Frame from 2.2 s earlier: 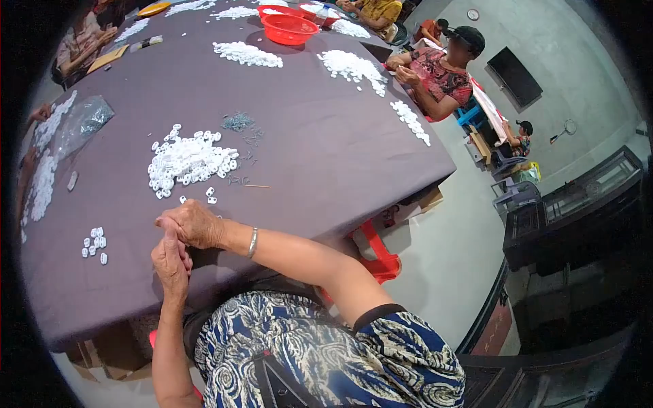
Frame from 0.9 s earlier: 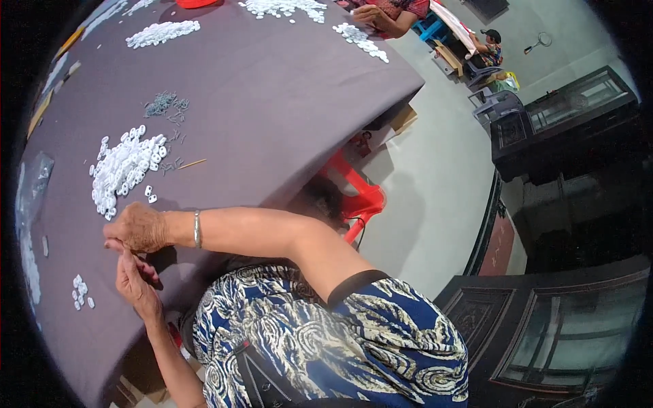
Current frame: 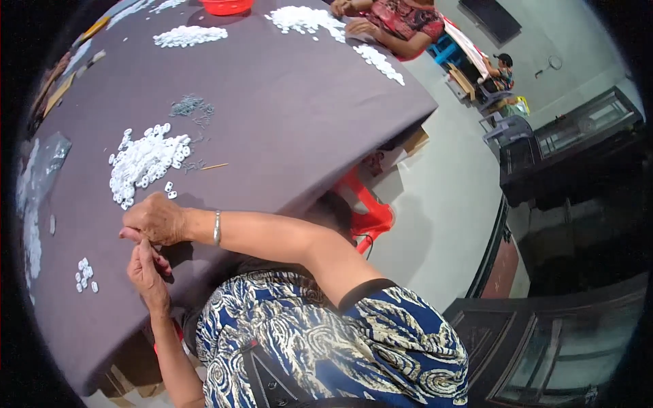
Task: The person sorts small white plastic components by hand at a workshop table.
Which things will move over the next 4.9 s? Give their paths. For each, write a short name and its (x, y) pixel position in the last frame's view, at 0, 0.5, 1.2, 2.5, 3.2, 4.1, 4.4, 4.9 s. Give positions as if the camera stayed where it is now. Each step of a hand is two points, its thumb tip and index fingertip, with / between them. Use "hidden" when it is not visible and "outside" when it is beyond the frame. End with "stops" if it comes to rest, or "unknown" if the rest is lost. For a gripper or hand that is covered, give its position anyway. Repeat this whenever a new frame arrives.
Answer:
white oval plastic shell: hidden hidden hidden (181, 177) (165, 206) (149, 231) stops
left hand: (140, 242)/(153, 258) (149, 244)/(155, 239) (154, 243)/(163, 231) (148, 236)/(153, 228) (152, 235)/(152, 224) (151, 231)/(141, 218) (152, 231)/(144, 219) (137, 236)/(131, 228)
right hand: (126, 235)/(140, 228) (156, 175)/(154, 173) (185, 145)/(186, 138) (171, 147)/(168, 147) (171, 201)/(170, 194) (159, 221)/(154, 219) (158, 227)/(154, 222) (160, 221)/(152, 218)

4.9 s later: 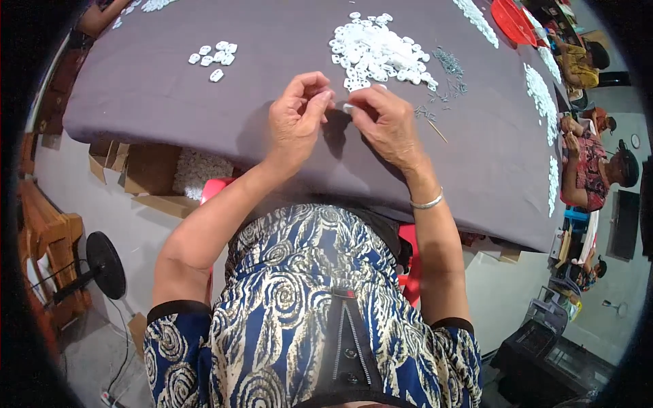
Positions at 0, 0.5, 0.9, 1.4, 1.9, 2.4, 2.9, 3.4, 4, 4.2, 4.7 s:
white oval plastic shell: (348, 107) (339, 94) stops
small white two-hole plastic insert: hidden (386, 98) (386, 98) (385, 99) (365, 104) (356, 112) (360, 119) (355, 113) (344, 107) stops
left hand: (328, 93)/(328, 80) (326, 91)/(326, 79) (329, 95)/(326, 77) (333, 98)/(335, 88) (345, 106)/(346, 89) (353, 110)/(351, 85) (355, 113)/(359, 98) (350, 116)/(351, 90) (342, 106)/(340, 85) stops
right hand: (357, 108)/(355, 97) (417, 94)/(417, 90) (401, 100)/(401, 96) (395, 94)/(394, 92) (375, 103)/(373, 98) (367, 110)/(361, 105) (366, 117)/(362, 115) (360, 115)/(362, 120) (401, 89)/(404, 82) (394, 87)/(397, 86) (359, 92)/(355, 93)

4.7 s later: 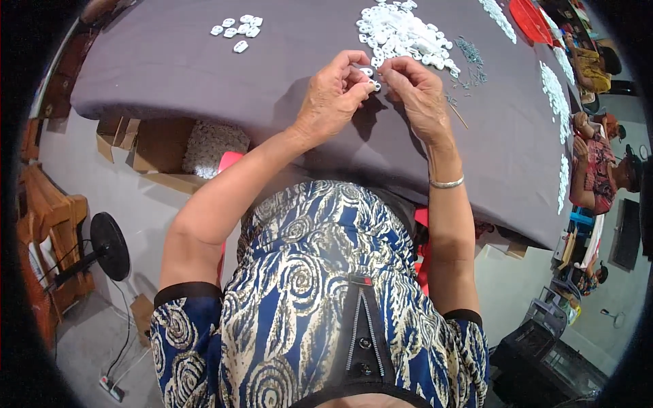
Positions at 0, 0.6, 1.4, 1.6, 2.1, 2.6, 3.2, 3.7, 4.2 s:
white oval plastic shell: (365, 72) (365, 72) (365, 72) (365, 72) (365, 72) (365, 72) (357, 78) (376, 64) (372, 64)
small white two-hole plastic insert: (374, 86) (375, 88) (373, 88) (369, 88) (371, 86) (345, 60) (339, 56) (352, 66) (364, 80)
left hand: (371, 85)/(368, 64) (369, 88)/(370, 68) (369, 88)/(370, 69) (369, 86)/(366, 66) (368, 84)/(364, 66) (341, 62)/(336, 46) (335, 56)/(328, 41) (349, 67)/(344, 48) (360, 80)/(355, 57)
right hand: (385, 72)/(380, 73) (382, 75)/(378, 79) (378, 77)/(377, 80) (374, 76)/(376, 80) (382, 69)/(379, 76) (394, 70)/(392, 68) (366, 82)/(364, 79) (381, 62)/(378, 56) (377, 60)/(369, 59)

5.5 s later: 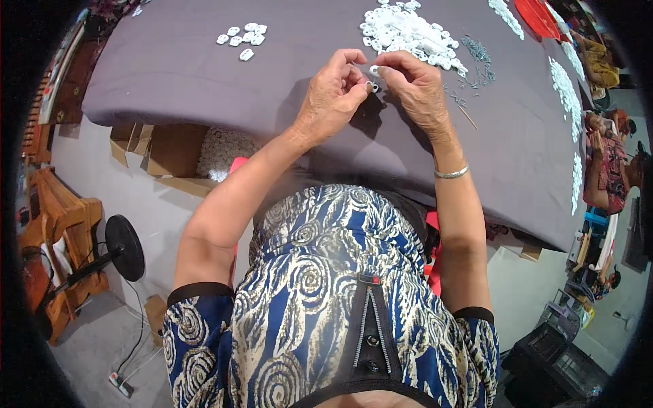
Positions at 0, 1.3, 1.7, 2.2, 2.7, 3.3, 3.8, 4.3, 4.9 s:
white oval plastic shell: (375, 70) (369, 79) (386, 75) (361, 85) hidden hidden hidden hidden hidden
left hand: (366, 87)/(364, 62) (364, 82)/(357, 61) (375, 80)/(373, 61) (357, 80)/(355, 63) (352, 82)/(354, 65) (350, 79)/(354, 64) (347, 82)/(351, 58) (329, 69)/(354, 73) (337, 68)/(356, 80)
right hand: (383, 70)/(377, 66) (371, 83)/(370, 76) (383, 85)/(383, 70) (365, 94)/(362, 77) (357, 100)/(364, 86) (347, 96)/(361, 97) (345, 100)/(364, 99) (328, 99)/(327, 101) (341, 98)/(331, 99)

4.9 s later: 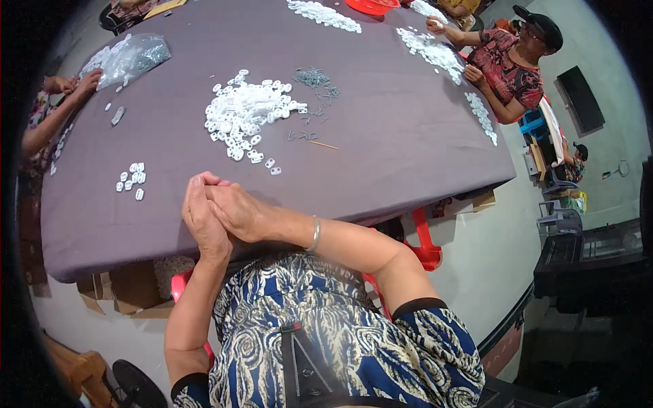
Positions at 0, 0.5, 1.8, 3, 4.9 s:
left hand: (194, 180)/(213, 180) (218, 170)/(229, 170) (151, 163)/(153, 161) (152, 181)/(154, 169) (199, 179)/(201, 173)
right hand: (204, 204)/(203, 206) (232, 201)/(226, 196) (223, 193)/(233, 183) (257, 134)/(258, 134) (260, 150)/(258, 144)

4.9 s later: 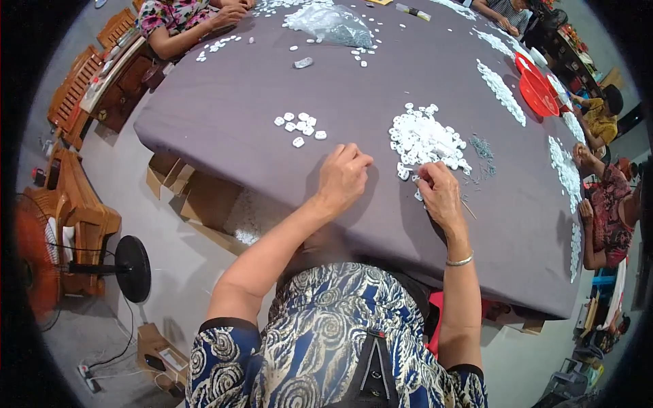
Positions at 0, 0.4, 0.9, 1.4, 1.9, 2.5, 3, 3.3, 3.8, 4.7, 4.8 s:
small white two-hole plastic insert: hidden hidden (414, 173) (414, 173) (411, 173) (389, 179) (385, 176) (381, 170) (392, 179) (333, 178) (291, 176)
left hand: (362, 167)/(368, 163) (362, 162)/(367, 159) (361, 164)/(367, 161) (361, 163)/(366, 158) (373, 170)/(379, 164) (385, 182)/(389, 164) (384, 179)/(388, 163) (380, 173)/(382, 158) (391, 179)/(392, 168) (331, 179)/(333, 173) (290, 176)/(291, 170)
right hand: (424, 180)/(424, 174) (424, 175)/(424, 171) (432, 172)/(427, 167) (423, 171)/(423, 168) (416, 175)/(419, 171) (400, 179)/(399, 173) (402, 176)/(401, 171) (457, 171)/(460, 172) (457, 178)/(461, 176) (457, 177)/(463, 182) (456, 177)/(462, 181)

